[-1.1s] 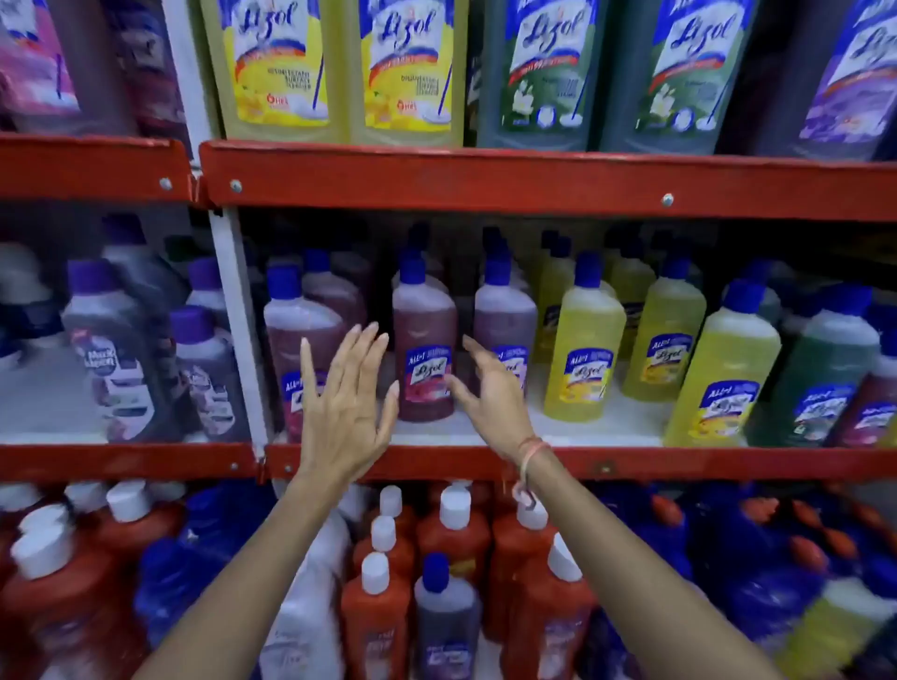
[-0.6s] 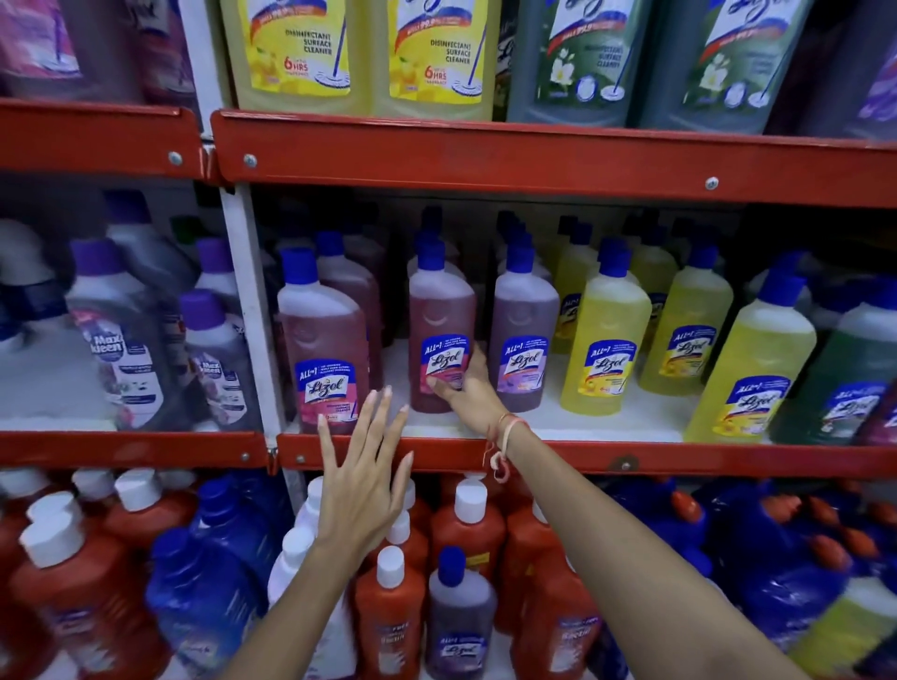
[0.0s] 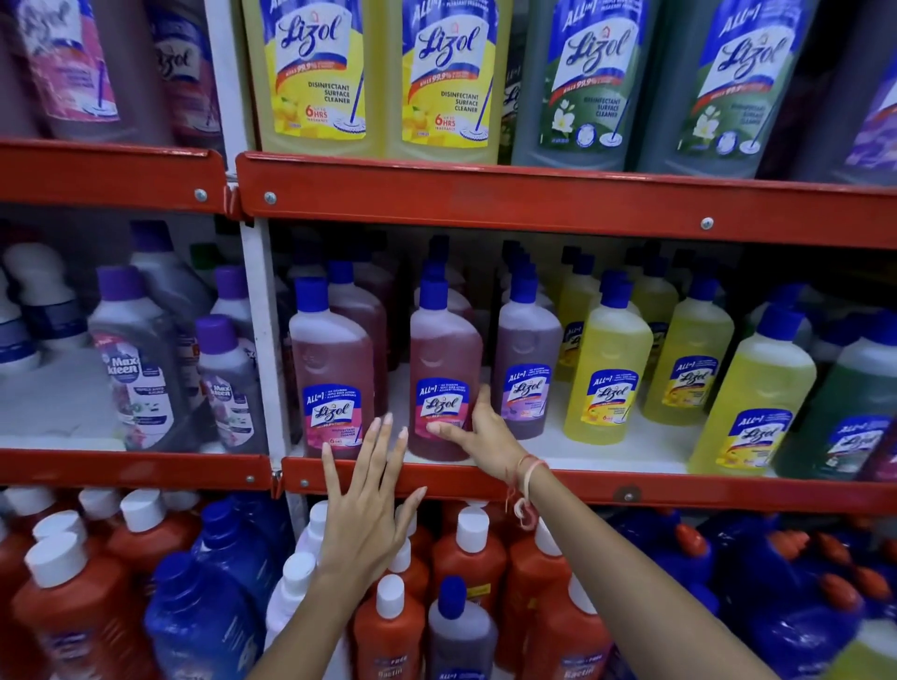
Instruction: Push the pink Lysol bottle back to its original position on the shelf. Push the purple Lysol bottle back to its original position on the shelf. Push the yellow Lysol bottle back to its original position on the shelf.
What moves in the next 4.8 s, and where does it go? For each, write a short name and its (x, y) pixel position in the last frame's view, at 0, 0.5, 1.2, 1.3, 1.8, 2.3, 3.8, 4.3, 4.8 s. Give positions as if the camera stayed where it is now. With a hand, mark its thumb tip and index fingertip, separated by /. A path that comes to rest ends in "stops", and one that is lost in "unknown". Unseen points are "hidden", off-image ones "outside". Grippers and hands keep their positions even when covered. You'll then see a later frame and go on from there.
purple Lizol bottle with blue cap: (526, 365) (526, 365) (525, 364) (525, 365) (537, 387) stops
yellow Lizol bottle with blue cap: (608, 367) (608, 367) (608, 367) (608, 367) (608, 367) (608, 367) (627, 393) (633, 393) (635, 394)
left hand: (418, 490)/(397, 431) (421, 492)/(394, 433) (427, 494)/(398, 432) (428, 496)/(398, 432) (430, 498)/(397, 432) (429, 496)/(397, 433) (430, 497)/(394, 453) (426, 504)/(393, 458) (403, 399)/(389, 386)
right hand: (427, 426)/(458, 395) (432, 442)/(459, 404) (509, 390)/(529, 377) (510, 392)/(527, 380) (522, 424)/(534, 395) (526, 427)/(540, 401) (616, 428)/(616, 419) (627, 441)/(656, 408) (502, 422)/(481, 410)

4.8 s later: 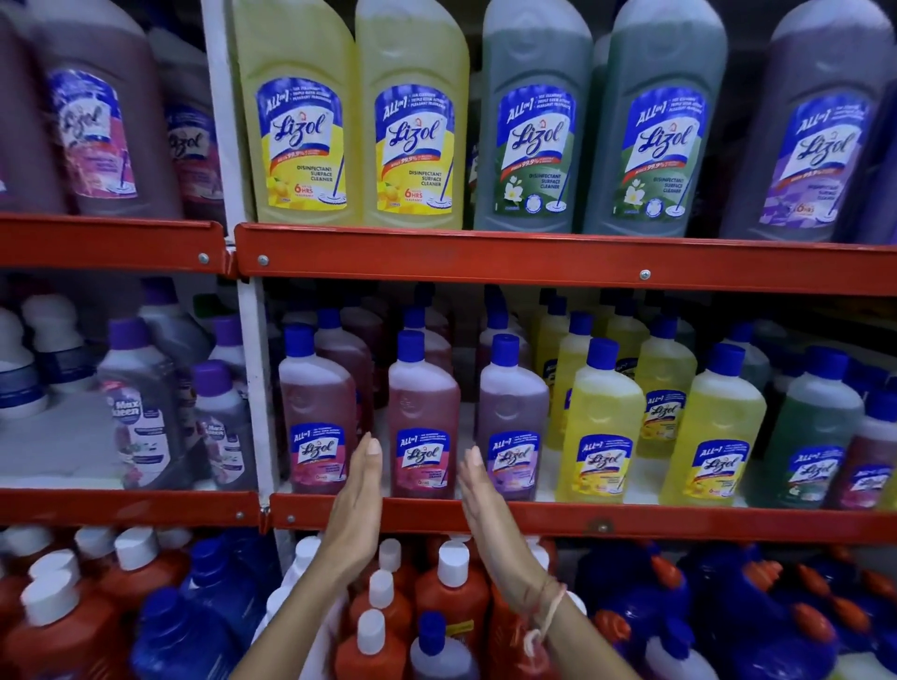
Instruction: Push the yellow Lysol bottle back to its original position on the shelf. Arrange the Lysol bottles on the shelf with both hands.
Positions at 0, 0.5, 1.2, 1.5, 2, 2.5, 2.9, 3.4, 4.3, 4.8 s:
left hand: (378, 436)/(370, 424) (368, 442)/(402, 437) (357, 443)/(394, 440) (362, 442)/(400, 439) (376, 453)/(415, 460) (470, 438)/(478, 434) (474, 446)/(494, 446) (468, 443)/(489, 442) (601, 441)/(585, 432) (579, 432)/(580, 427)
right hand: (467, 456)/(452, 445) (455, 446)/(428, 451) (461, 445)/(439, 451) (469, 444)/(445, 444) (519, 456)/(483, 464) (556, 446)/(530, 436) (560, 447)/(530, 453) (570, 447)/(533, 457) (660, 443)/(636, 441) (681, 443)/(650, 429)

